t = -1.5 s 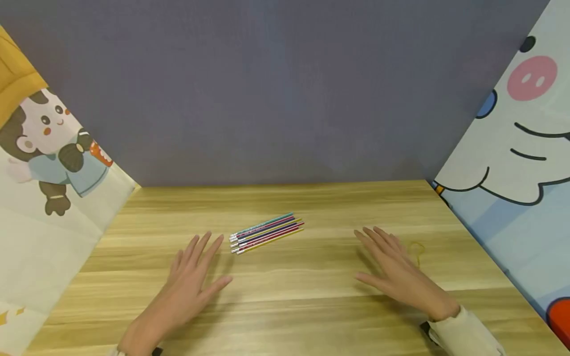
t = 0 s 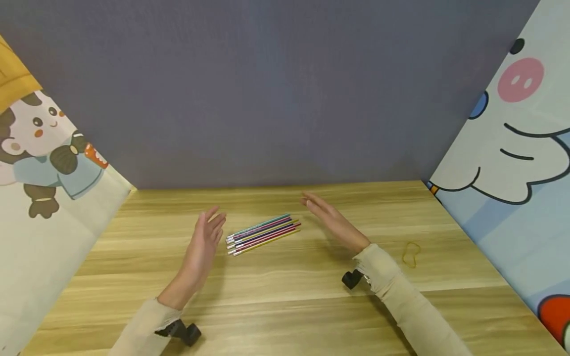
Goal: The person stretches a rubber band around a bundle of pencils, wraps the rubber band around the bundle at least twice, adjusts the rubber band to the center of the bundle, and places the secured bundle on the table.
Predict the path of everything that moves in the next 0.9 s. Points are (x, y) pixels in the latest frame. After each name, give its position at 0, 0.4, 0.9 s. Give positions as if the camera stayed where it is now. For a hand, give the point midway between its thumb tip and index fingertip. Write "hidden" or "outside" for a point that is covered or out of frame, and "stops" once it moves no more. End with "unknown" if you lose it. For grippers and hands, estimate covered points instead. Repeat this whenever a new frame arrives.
right hand: (308, 198) (301, 192) (297, 198)

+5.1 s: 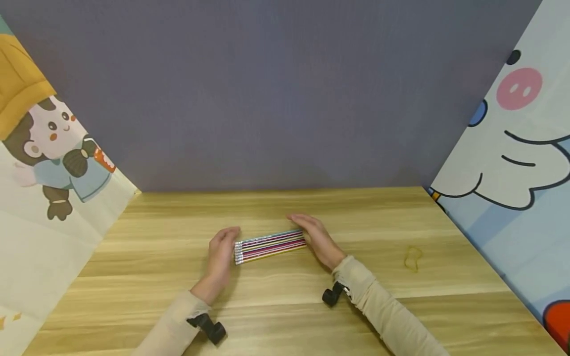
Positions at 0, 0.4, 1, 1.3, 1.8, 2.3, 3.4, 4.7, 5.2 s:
bundle of colorful pencils: (270, 246) (271, 247) (271, 246) (269, 247) (272, 248) (273, 254) (276, 268) (285, 256) (284, 256)
left hand: (237, 232) (246, 228) (262, 247) (267, 247) (266, 250) (265, 261) (280, 281) (293, 264) (295, 259)
right hand: (294, 217) (288, 226) (283, 244) (283, 246) (283, 249) (288, 257) (294, 269) (292, 199) (294, 202)

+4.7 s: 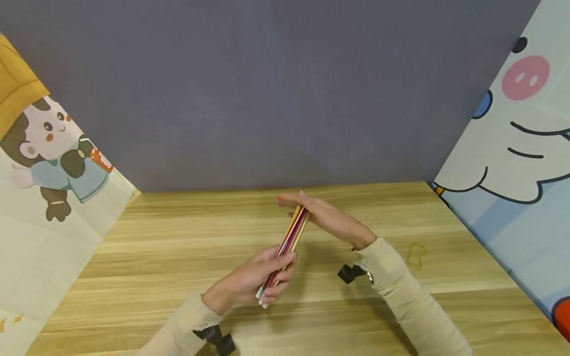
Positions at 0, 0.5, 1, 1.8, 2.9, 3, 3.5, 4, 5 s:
bundle of colorful pencils: (283, 255) (283, 255) (281, 257) (284, 255) (287, 259) (288, 260) (290, 262) (294, 263) (295, 264)
yellow rubber band: (417, 256) (417, 256) (417, 256) hidden (409, 260) (406, 263) (398, 251) (396, 250) (389, 251)
left hand: (291, 263) (293, 258) (293, 254) (295, 258) (301, 261) (302, 261) (304, 264) (307, 266) (309, 268)
right hand: (291, 197) (293, 200) (287, 208) (378, 232) (420, 264) (417, 266) (413, 263) (410, 264) (387, 245)

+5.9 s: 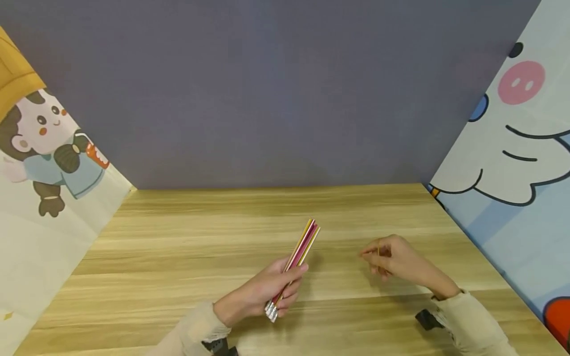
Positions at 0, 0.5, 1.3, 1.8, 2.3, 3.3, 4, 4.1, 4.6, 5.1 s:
bundle of colorful pencils: (293, 268) (301, 283) (283, 255) (288, 264) (285, 256) (294, 269) (301, 281) (299, 281) (294, 277) (283, 271)
yellow rubber band: (377, 257) (327, 253) (300, 232) (309, 233) (308, 223) (318, 242) (327, 259) (326, 260) (314, 259) (307, 250)
left hand: (307, 273) (317, 295) (299, 261) (306, 272) (297, 264) (308, 282) (310, 301) (310, 300) (301, 294) (293, 282)
right hand: (364, 258) (318, 254) (310, 238) (311, 240) (317, 230) (330, 271) (331, 267) (329, 267) (323, 266) (318, 259)

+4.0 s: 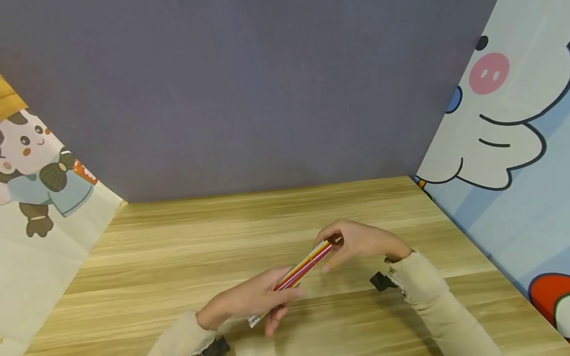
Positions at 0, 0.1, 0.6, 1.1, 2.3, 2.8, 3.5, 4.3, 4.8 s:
bundle of colorful pencils: (292, 280) (291, 280) (285, 276) (275, 271) (270, 252) (277, 262) (292, 283) (285, 288) (272, 277)
yellow rubber band: (317, 256) (316, 257) (305, 257) (297, 249) (293, 225) (301, 233) (316, 252) (310, 265) (298, 257)
left hand: (302, 299) (302, 297) (294, 292) (285, 281) (286, 263) (290, 274) (306, 298) (299, 301) (282, 288)
right hand: (321, 264) (319, 264) (313, 263) (309, 256) (308, 238) (314, 245) (325, 266) (318, 276) (311, 264)

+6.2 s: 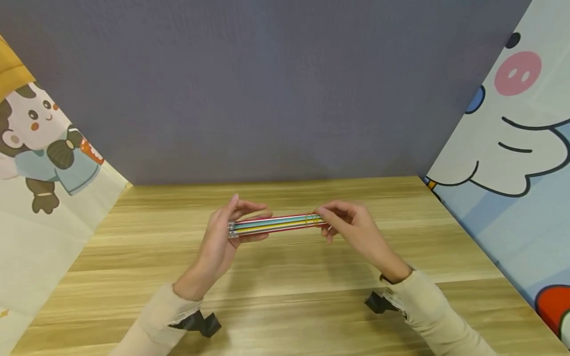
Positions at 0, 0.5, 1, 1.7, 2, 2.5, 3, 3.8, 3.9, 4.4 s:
bundle of colorful pencils: (278, 224) (284, 239) (288, 232) (296, 237) (293, 234) (296, 235) (297, 239) (299, 243) (300, 247) (297, 248)
yellow rubber band: (312, 220) (316, 240) (313, 231) (318, 234) (315, 232) (317, 234) (316, 237) (313, 240) (312, 244) (314, 247)
left hand: (250, 203) (259, 210) (256, 209) (262, 215) (259, 212) (263, 215) (266, 219) (271, 220) stops
right hand: (321, 215) (311, 232) (318, 232) (317, 237) (320, 239) (317, 241) (312, 247) (312, 246) (311, 247) (310, 260)

